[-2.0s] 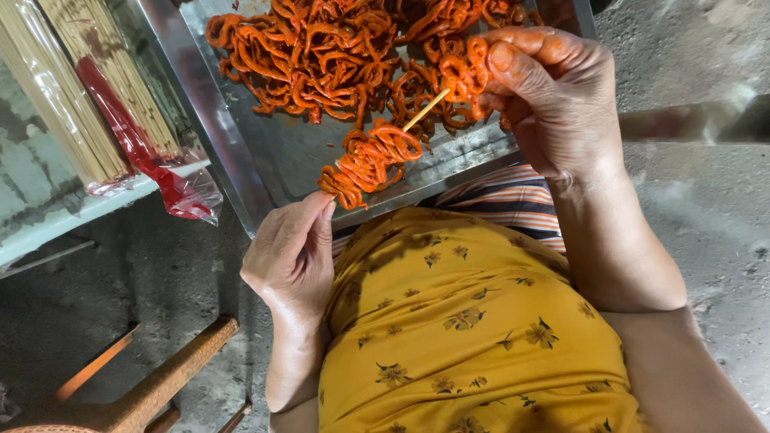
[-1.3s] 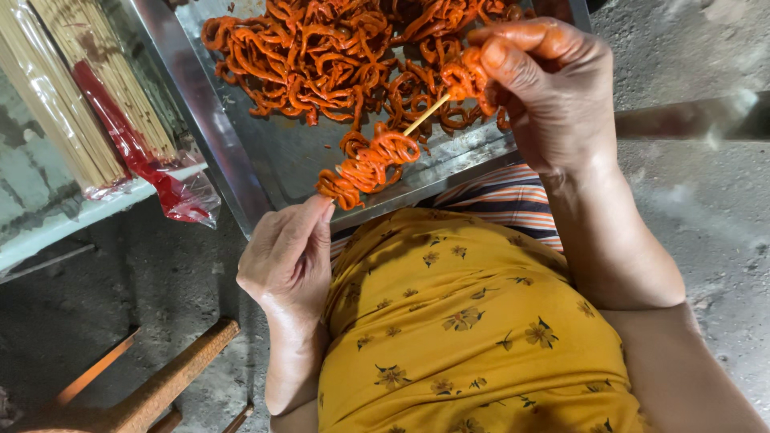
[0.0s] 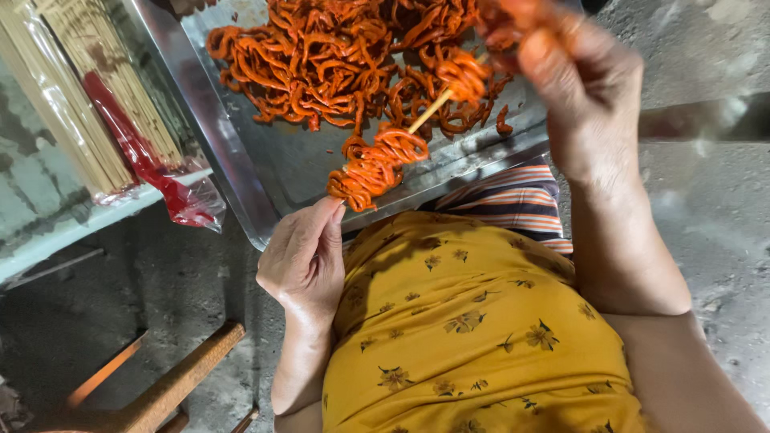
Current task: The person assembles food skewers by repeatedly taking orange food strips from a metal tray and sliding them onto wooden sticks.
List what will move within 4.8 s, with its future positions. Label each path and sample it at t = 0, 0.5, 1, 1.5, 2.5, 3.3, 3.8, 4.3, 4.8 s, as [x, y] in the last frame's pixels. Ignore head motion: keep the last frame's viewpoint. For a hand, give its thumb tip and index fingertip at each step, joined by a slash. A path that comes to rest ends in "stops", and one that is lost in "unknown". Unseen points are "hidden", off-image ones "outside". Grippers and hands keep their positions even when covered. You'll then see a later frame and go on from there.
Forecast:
wooden skewer with orange food: [395, 144] [395, 143] [388, 139] [387, 142] [390, 150] [386, 147] [389, 147] [391, 137] [402, 123]
orange food strip: [467, 72] [458, 74] [450, 63] [451, 64] [462, 83] [451, 70] [453, 75] [450, 70] [410, 100]
right hand: [528, 47]/[510, 19] [485, 49]/[476, 23] [500, 57]/[493, 39] [492, 68]/[490, 46] [485, 56]/[471, 42] [497, 53]/[490, 44] [485, 71]/[482, 49] [488, 55]/[466, 45] [440, 77]/[429, 75]

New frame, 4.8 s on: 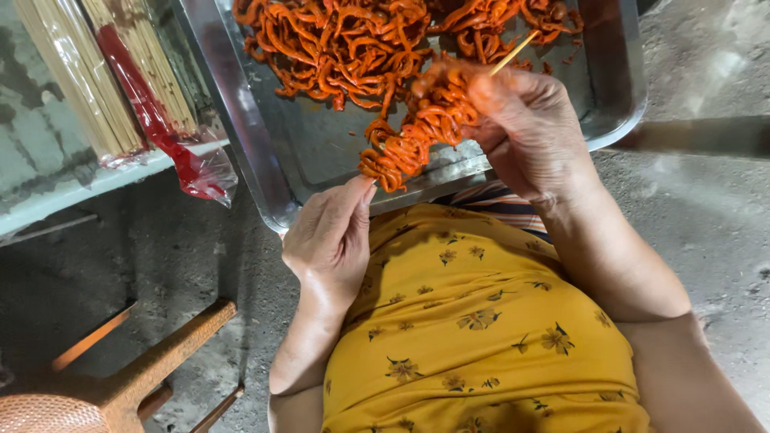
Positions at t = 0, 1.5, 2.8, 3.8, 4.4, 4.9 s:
wooden skewer with orange food: [438, 120] [425, 91] [418, 96] [421, 99] [393, 91] [325, 76]
orange food strip: [449, 99] [453, 61] [446, 63] [441, 75] [399, 78] [337, 51]
left hand: [369, 183]/[361, 176] [367, 170]/[358, 158] [359, 174]/[349, 163] [361, 176]/[354, 165] [337, 165]/[331, 152] [312, 149]/[306, 135]
right hand: [482, 79]/[471, 76] [399, 143]/[395, 93] [437, 82]/[436, 63] [462, 58]/[439, 49] [488, 68]/[486, 36] [604, 63]/[590, 48]

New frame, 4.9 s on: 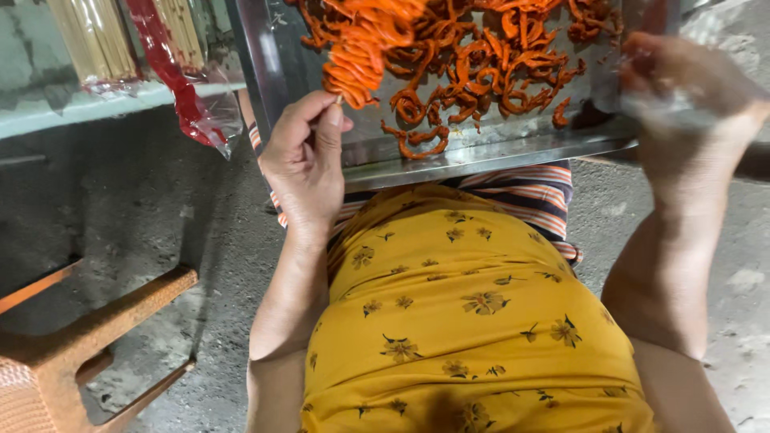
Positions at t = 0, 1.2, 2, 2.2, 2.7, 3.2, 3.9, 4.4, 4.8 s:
wooden skewer with orange food: [365, 36] [358, 33] [364, 32] [362, 33] [391, 48] [432, 87] [444, 100] [453, 106] [454, 112]
orange food strip: [383, 12] [376, 6] outside outside [414, 22] [445, 76] [455, 89] [460, 98] [462, 105]
long orange food strip: hidden hidden [514, 72] [516, 84] [584, 59] [556, 66] [535, 87] [565, 71] [562, 72]
left hand: [337, 113]/[332, 97] [330, 115]/[324, 100] [333, 117]/[327, 100] [331, 116]/[325, 99] [342, 123]/[338, 108] [362, 151]/[356, 136] [365, 158]/[360, 145] [370, 162]/[364, 150] [371, 163]/[366, 153]
right hand: [639, 68]/[630, 52] [505, 44]/[515, 26] [564, 75]/[543, 41] [544, 83]/[539, 57] [689, 85]/[678, 55] [582, 83]/[605, 60] [567, 70]/[556, 64] [588, 50]/[570, 40] [586, 56]/[560, 49]

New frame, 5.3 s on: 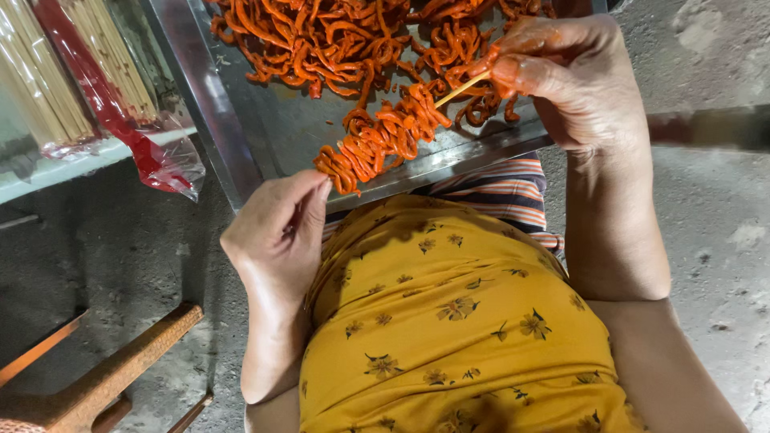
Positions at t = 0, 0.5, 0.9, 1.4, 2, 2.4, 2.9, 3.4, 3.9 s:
wooden skewer with orange food: [404, 123] [387, 117] [400, 115] [399, 119] [403, 121] [405, 121] [407, 119] [409, 125] [417, 120]
orange food strip: [416, 113] [398, 106] [409, 106] [410, 109] [413, 111] [414, 110] [417, 109] [420, 116] [423, 113]
long orange food strip: [493, 72] [478, 60] [496, 55] [494, 56] [503, 53] [492, 60] [491, 62] [489, 76] [469, 79]
left hand: [325, 180]/[318, 175] [316, 183]/[306, 174] [324, 179]/[315, 172] [327, 181]/[321, 174] [329, 184]/[320, 178] [331, 181]/[322, 177] [331, 183]/[323, 179] [331, 190]/[324, 181] [341, 186]/[331, 178]
right hand: [507, 79]/[506, 70] [495, 80]/[507, 57] [544, 30]/[538, 30] [521, 46]/[519, 36] [538, 40]/[524, 33] [526, 39]/[515, 40] [524, 44]/[518, 30] [522, 61]/[525, 52] [491, 93]/[488, 50]

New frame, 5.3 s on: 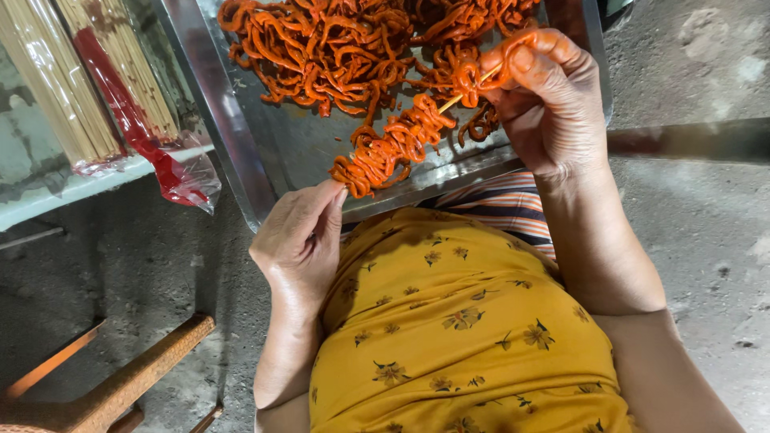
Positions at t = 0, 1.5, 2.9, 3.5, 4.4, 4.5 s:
wooden skewer with orange food: [413, 127] [410, 131] [400, 127] [395, 131] stops
orange food strip: [422, 120] [419, 122] [407, 119] stops
long orange food strip: [473, 78] [465, 89] [462, 76] stops
left hand: [342, 188]/[333, 183] [339, 188]/[334, 182] [333, 194]/[324, 189] stops
right hand: [523, 60]/[526, 50] [498, 85]/[500, 64] [510, 54]/[498, 43] [492, 77]/[491, 57] [514, 56]/[502, 47] [511, 60]/[501, 47]

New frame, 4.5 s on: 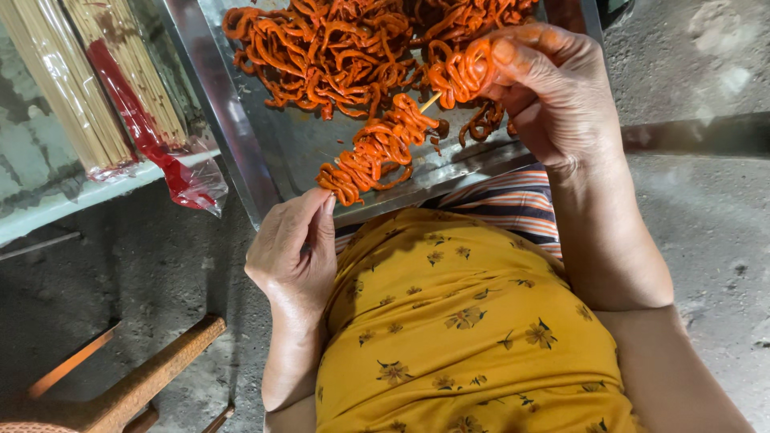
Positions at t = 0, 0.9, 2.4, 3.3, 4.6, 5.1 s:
wooden skewer with orange food: [395, 130] [401, 133] [355, 106] [409, 118] [415, 121] [418, 115]
orange food strip: [403, 121] [408, 124] [339, 98] [416, 110] [423, 114] [426, 106]
long orange food strip: [460, 72] [460, 79] [437, 58] [463, 65] stops
left hand: [330, 195]/[320, 191] [325, 195]/[319, 191] [296, 152]/[288, 134] [343, 187]/[333, 182] [351, 192]/[341, 185] [357, 184]/[349, 177]
right hand: [510, 54]/[500, 41] [507, 57]/[501, 46] [472, 47]/[466, 24] [506, 59]/[509, 36] [513, 60]/[516, 39] [490, 50]/[478, 22]

